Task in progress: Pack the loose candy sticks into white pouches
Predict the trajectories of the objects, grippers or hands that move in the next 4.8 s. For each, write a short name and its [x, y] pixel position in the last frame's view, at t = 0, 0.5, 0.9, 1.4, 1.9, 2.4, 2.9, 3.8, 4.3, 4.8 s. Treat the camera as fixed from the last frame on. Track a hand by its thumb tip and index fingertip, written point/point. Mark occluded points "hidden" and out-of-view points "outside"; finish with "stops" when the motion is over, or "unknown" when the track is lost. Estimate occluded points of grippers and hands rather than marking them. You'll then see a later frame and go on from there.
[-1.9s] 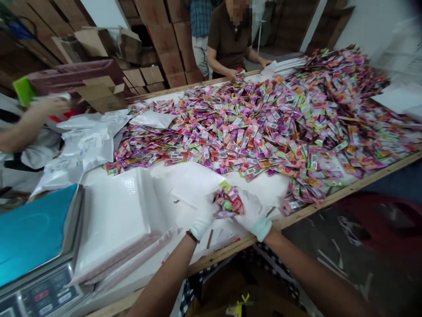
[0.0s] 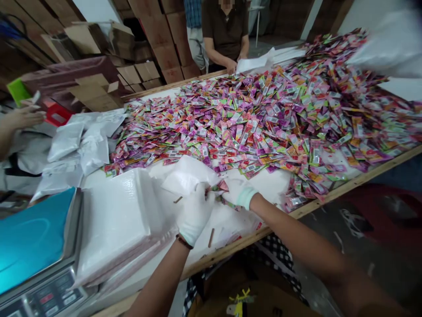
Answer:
white bubble pouch: [189, 178] [182, 186] [181, 185] [180, 187] [185, 181] [184, 182] [182, 185] [194, 187] [213, 184] [210, 180]
bunch of colorful candy sticks: [221, 190] [219, 194] [220, 203] [221, 205] [230, 196] [227, 198] [226, 197] [226, 156] [218, 162] [218, 152]
left hand: [210, 193]/[211, 189] [205, 195]/[207, 192] [208, 193]/[209, 190] [208, 200]/[211, 196] [216, 188]/[220, 184] [215, 190]/[220, 186] [215, 191]/[219, 188] [197, 165]/[193, 175] [193, 162]/[197, 166] [195, 159]/[195, 168]
right hand: [222, 194]/[224, 186] [217, 200]/[217, 180] [212, 208]/[214, 194] [213, 201]/[210, 190] [236, 176]/[230, 171] [221, 188]/[221, 190] [222, 185]/[217, 178] [232, 149]/[236, 160] [234, 157]/[240, 160] [234, 146]/[243, 153]

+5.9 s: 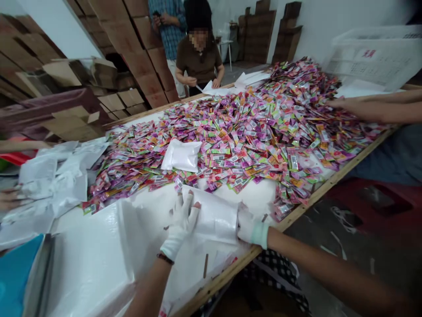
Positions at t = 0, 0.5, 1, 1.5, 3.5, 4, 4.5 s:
white bubble pouch: [210, 216] [203, 209] [203, 207] [202, 209] hidden hidden [196, 219]
left hand: [196, 204]/[190, 192] [214, 204]/[211, 194] [215, 207]/[218, 198] [218, 219]/[223, 208] unknown

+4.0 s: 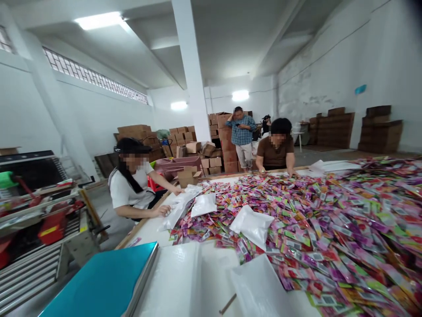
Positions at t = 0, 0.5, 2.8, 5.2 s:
white bubble pouch: hidden [264, 310] [204, 202] [204, 202]

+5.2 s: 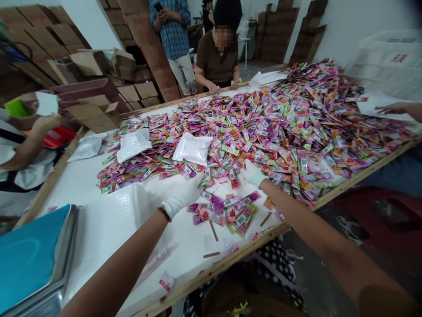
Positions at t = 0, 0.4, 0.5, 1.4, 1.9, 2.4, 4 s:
bunch of colorful candy sticks: [232, 211] [232, 211] [232, 211] [232, 211] [232, 211] [239, 210] [231, 187]
left hand: [202, 188]/[207, 183] [211, 219]/[215, 220] [205, 216]/[210, 216] [199, 201]/[199, 196] [197, 202]/[199, 198] unknown

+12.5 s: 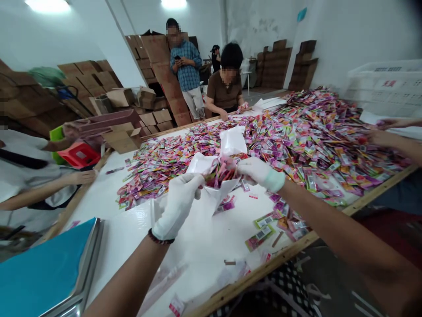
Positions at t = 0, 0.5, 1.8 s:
white bubble pouch: [214, 191] [210, 176] [211, 208]
bunch of colorful candy sticks: [224, 171] [207, 173] hidden
left hand: [203, 178]/[201, 188] [193, 172]/[193, 176] [224, 212]/[225, 202]
right hand: [235, 169]/[244, 173] [232, 168]/[242, 176] [231, 229]/[227, 229]

